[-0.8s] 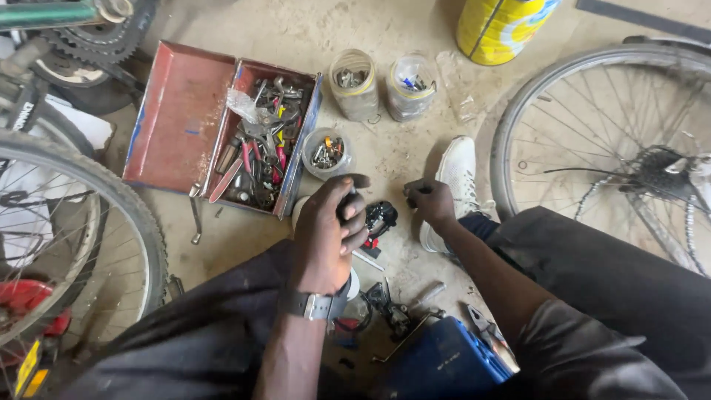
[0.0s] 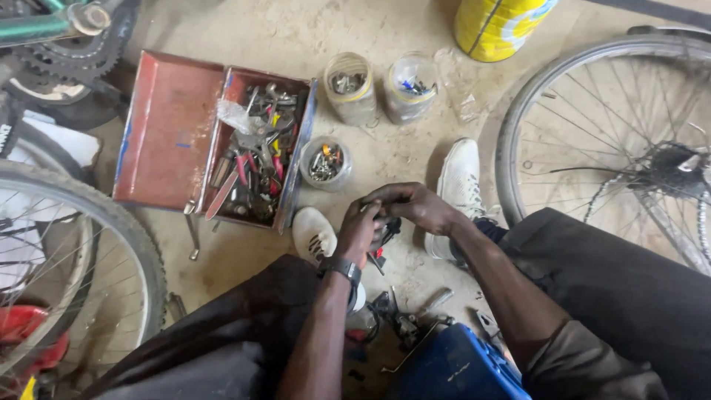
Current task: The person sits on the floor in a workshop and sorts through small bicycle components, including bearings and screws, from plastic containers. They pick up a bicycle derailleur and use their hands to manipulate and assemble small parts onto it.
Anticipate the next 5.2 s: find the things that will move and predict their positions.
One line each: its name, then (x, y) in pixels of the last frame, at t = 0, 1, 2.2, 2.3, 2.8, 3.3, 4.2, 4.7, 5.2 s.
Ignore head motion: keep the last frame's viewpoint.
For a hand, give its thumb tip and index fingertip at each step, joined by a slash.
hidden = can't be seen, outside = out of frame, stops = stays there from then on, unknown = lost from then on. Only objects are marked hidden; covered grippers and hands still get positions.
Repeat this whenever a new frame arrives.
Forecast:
black and red rear derailleur: (384, 233) (448, 190) outside outside outside outside (672, 298) (629, 315) (580, 301)
left hand: (373, 205)/(375, 204) (406, 199)/(418, 208) outside outside outside outside (571, 247)/(589, 244) (516, 256)/(537, 252) (482, 276)/(490, 287)
right hand: (380, 218)/(366, 204) (480, 192)/(474, 159) outside outside outside outside outside unknown

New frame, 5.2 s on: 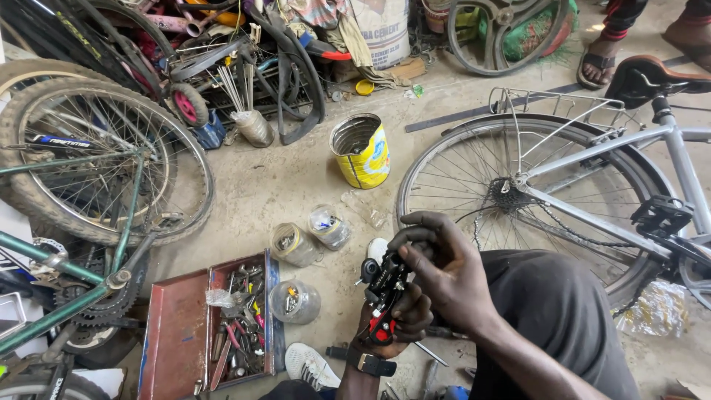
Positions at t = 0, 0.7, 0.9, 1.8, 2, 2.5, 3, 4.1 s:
black and red rear derailleur: (384, 291) (371, 284) (375, 286) (376, 287) (376, 289) (378, 289) (385, 284) (387, 284)
left hand: (384, 314)/(392, 319) (376, 272)/(384, 298) (364, 266)/(382, 288) (365, 266)/(383, 294) (367, 266)/(385, 287) (382, 275)/(395, 295) (367, 264)/(389, 297) (369, 267)/(391, 305)
right hand: (399, 257)/(402, 219) (380, 283)/(379, 263) (386, 276)/(382, 262) (389, 275)/(387, 262) (384, 279)/(385, 265) (388, 278)/(394, 259) (398, 272)/(399, 254) (408, 272)/(406, 260)

